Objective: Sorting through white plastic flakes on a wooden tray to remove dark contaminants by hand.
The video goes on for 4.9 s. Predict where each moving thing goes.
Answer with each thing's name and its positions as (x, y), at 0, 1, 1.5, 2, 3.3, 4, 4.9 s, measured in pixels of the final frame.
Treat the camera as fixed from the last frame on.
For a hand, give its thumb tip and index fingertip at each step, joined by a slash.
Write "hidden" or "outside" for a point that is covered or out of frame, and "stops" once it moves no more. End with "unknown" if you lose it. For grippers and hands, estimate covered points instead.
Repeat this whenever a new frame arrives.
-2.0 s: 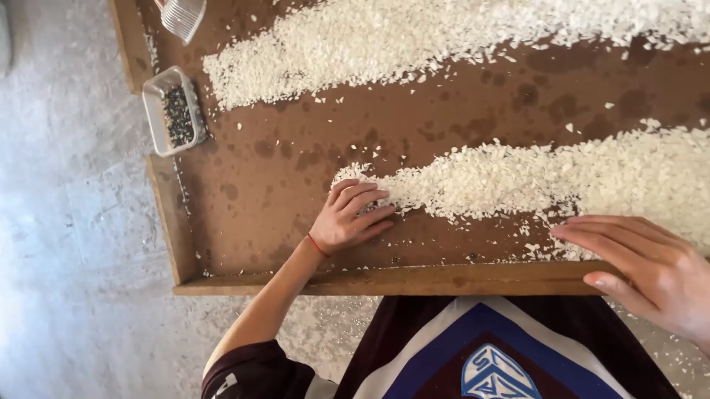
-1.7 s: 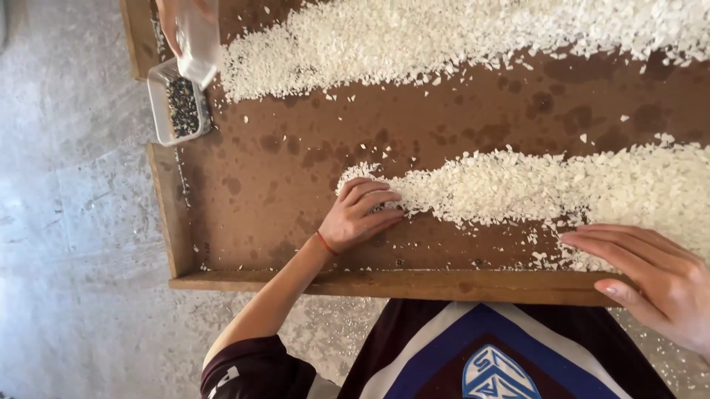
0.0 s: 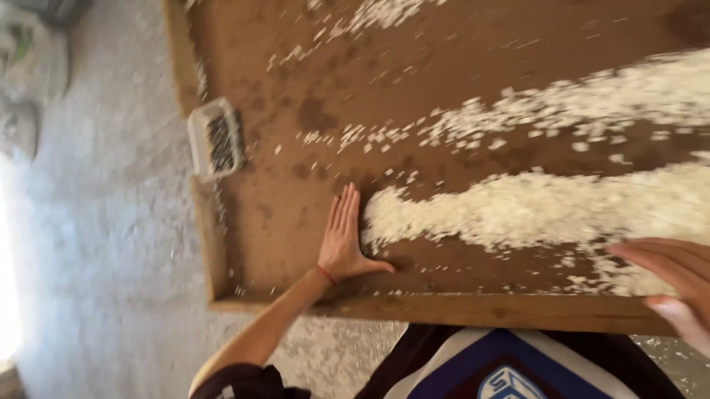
batch of white plastic flakes: (549, 211) outside outside outside outside stops
left hand: (397, 270)/(357, 193) outside (395, 102)/(368, 66) (622, 58)/(573, 21) (506, 210)/(518, 164) (512, 189)/(502, 138) (525, 227)/(524, 150)
right hand: (647, 301)/(613, 245) outside/(700, 271) (614, 287)/(626, 259) (611, 287)/(626, 255) (596, 286)/(556, 259) outside (707, 292)/(678, 295)

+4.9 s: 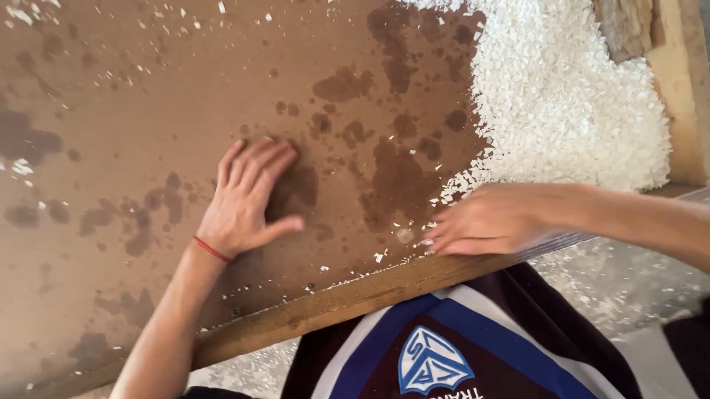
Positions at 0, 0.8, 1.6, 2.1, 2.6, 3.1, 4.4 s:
batch of white plastic flakes: (560, 111) (593, 110) (575, 122) (582, 116) (582, 103) (598, 117) (599, 106)
left hand: (310, 231)/(294, 152) (463, 254)/(515, 174) (397, 275)/(448, 185) (468, 255)/(554, 158) (559, 222)/(639, 143) (495, 210)/(514, 92) (553, 222)/(590, 160)
right hand: (447, 253)/(437, 255) (617, 173)/(584, 188) (504, 241)/(500, 244) (633, 219)/(562, 188) (673, 220)/(584, 185) (697, 218)/(598, 179) outside/(619, 174)

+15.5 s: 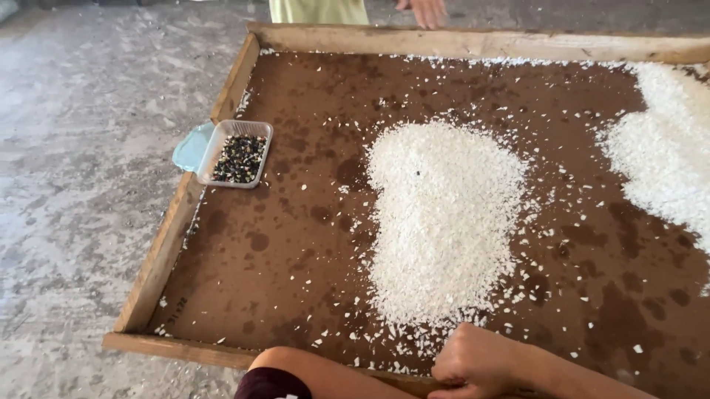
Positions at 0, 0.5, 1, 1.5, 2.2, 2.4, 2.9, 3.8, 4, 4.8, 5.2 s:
heap of white plastic flakes: (442, 219) (442, 219) (442, 219) (442, 219) (442, 219) (442, 219) (442, 219) (442, 219) (445, 205) (444, 211) (444, 215)
small dark contaminant fleck: (418, 173) (418, 173) (418, 173) (415, 169) (411, 164) (377, 166) hidden hidden hidden hidden hidden
right hand: (427, 394)/(464, 382) (427, 393)/(467, 382) (419, 381)/(456, 372) (417, 386)/(448, 370) (421, 389)/(451, 370) (419, 389)/(452, 373) (421, 378)/(450, 369) (430, 321)/(424, 305) (450, 288)/(445, 276) (448, 302)/(436, 289) (448, 303)/(431, 300)

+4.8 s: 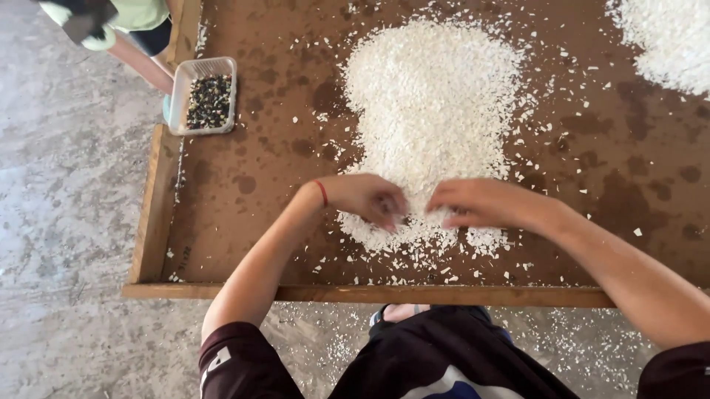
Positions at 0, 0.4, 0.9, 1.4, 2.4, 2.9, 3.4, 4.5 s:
left hand: (391, 233)/(400, 214) (366, 230)/(361, 215) (381, 222)/(385, 202) (383, 233)/(396, 200) (380, 224)/(395, 188) (397, 179)/(389, 177) (391, 185)/(392, 176) (396, 170)/(390, 168)
right hand: (443, 223)/(431, 212) (444, 224)/(427, 223) (422, 254)/(398, 226) (426, 247)/(411, 217) (459, 208)/(444, 190) (479, 225)/(462, 201) stops

